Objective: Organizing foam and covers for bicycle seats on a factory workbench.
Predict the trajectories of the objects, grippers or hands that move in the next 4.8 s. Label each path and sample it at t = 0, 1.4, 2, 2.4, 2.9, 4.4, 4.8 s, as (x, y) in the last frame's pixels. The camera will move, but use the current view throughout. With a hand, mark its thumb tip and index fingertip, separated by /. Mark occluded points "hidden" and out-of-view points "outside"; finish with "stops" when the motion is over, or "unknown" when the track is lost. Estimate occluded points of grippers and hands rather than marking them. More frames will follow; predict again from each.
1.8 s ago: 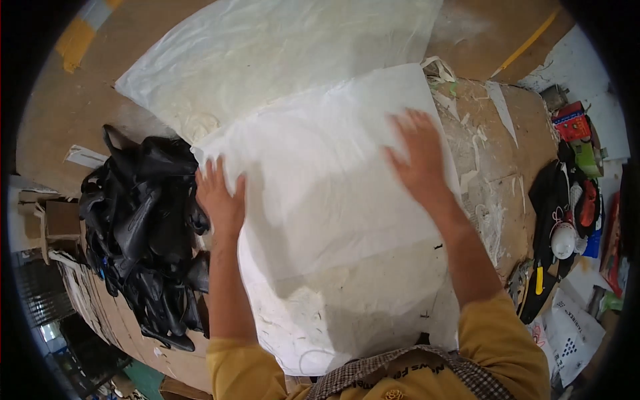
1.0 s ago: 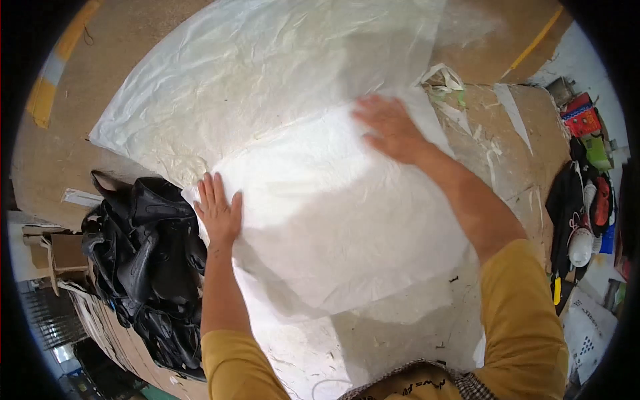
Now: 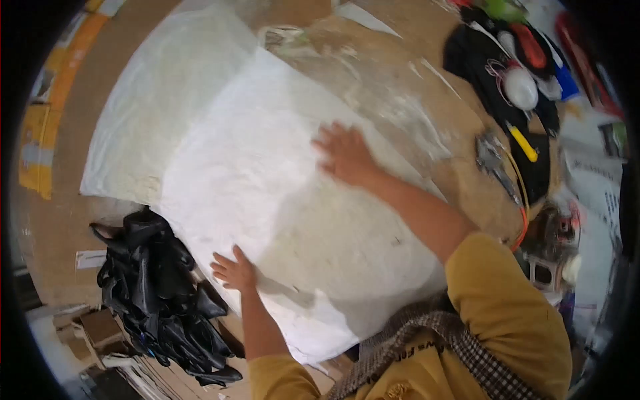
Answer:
white paper sheet: hidden (451, 143) (463, 160) (460, 151) (525, 187) (284, 261) (308, 306)
white paper sheet: hidden hidden hidden hidden hidden (443, 118) (371, 135)
left hand: (237, 244)/(215, 252) (452, 148)/(447, 132) (463, 182)/(462, 175) (456, 139)/(451, 134) (525, 175)/(518, 171) (291, 329)/(290, 318) (286, 353)/(286, 342)
right hand: (322, 165)/(316, 141) (479, 246)/(479, 243) (467, 172)/(464, 172) (464, 171)/(467, 163) (509, 200)/(501, 192) (473, 101)/(484, 68) (384, 295)/(381, 288)

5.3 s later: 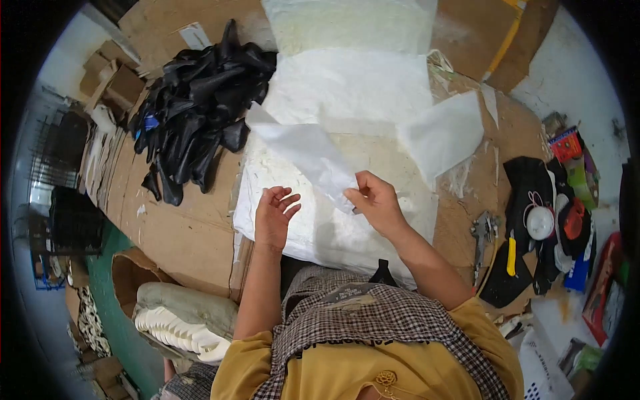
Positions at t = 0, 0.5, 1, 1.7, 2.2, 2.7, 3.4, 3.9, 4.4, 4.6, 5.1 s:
white paper sheet: (305, 153) (307, 144) (299, 138) (266, 196) (293, 199) (329, 199) (343, 88) (340, 33) (347, 37) (354, 29) (347, 33)
left hand: (263, 190)/(282, 189) (317, 187)/(322, 185) (282, 189)/(289, 188) (220, 222)/(227, 208) (239, 228)/(248, 218) (252, 218)/(254, 219) (289, 81)/(290, 77) (287, 26)/(282, 31) (285, 25)/(283, 34) (329, 43)/(332, 45) (302, 50)/(304, 50)
right hand: (350, 191)/(352, 193) (322, 205)/(330, 202) (309, 184)/(314, 173) (340, 206)/(335, 200) (353, 177)/(353, 179) (392, 175)/(394, 172) (409, 72)/(408, 68) outside (322, 46)/(317, 33) (335, 65)/(329, 60) (396, 54)/(397, 55)

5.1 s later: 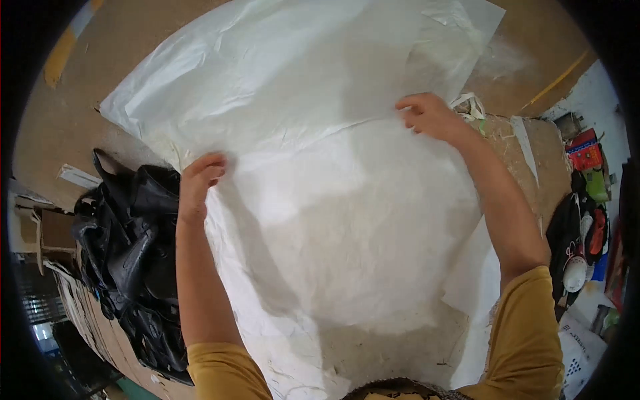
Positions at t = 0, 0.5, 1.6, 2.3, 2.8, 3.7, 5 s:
white paper sheet: (475, 275) (475, 275) (475, 275) (451, 359) (407, 388) (366, 368) (358, 360)
left hand: (218, 165)/(221, 158) (100, 121)/(118, 87) (299, 365)/(297, 356) (419, 399)/(422, 376) outside/(360, 396) outside/(306, 394) (266, 348)/(261, 344)
right hand: (398, 115)/(395, 112) outside (448, 304)/(455, 284) (496, 366)/(487, 352) (452, 399)/(446, 396) (457, 367)/(451, 367) (435, 314)/(441, 319)

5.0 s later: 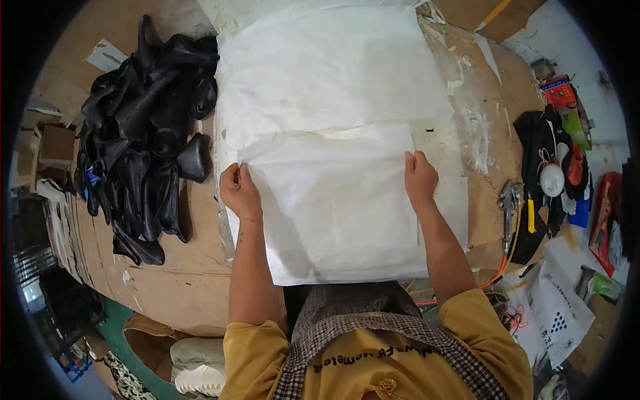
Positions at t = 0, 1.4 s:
white paper sheet: (332, 200) (331, 214)
left hand: (245, 168)/(240, 168) (282, 276)/(264, 270)
right hand: (407, 156)/(413, 165) (373, 223)/(360, 205)

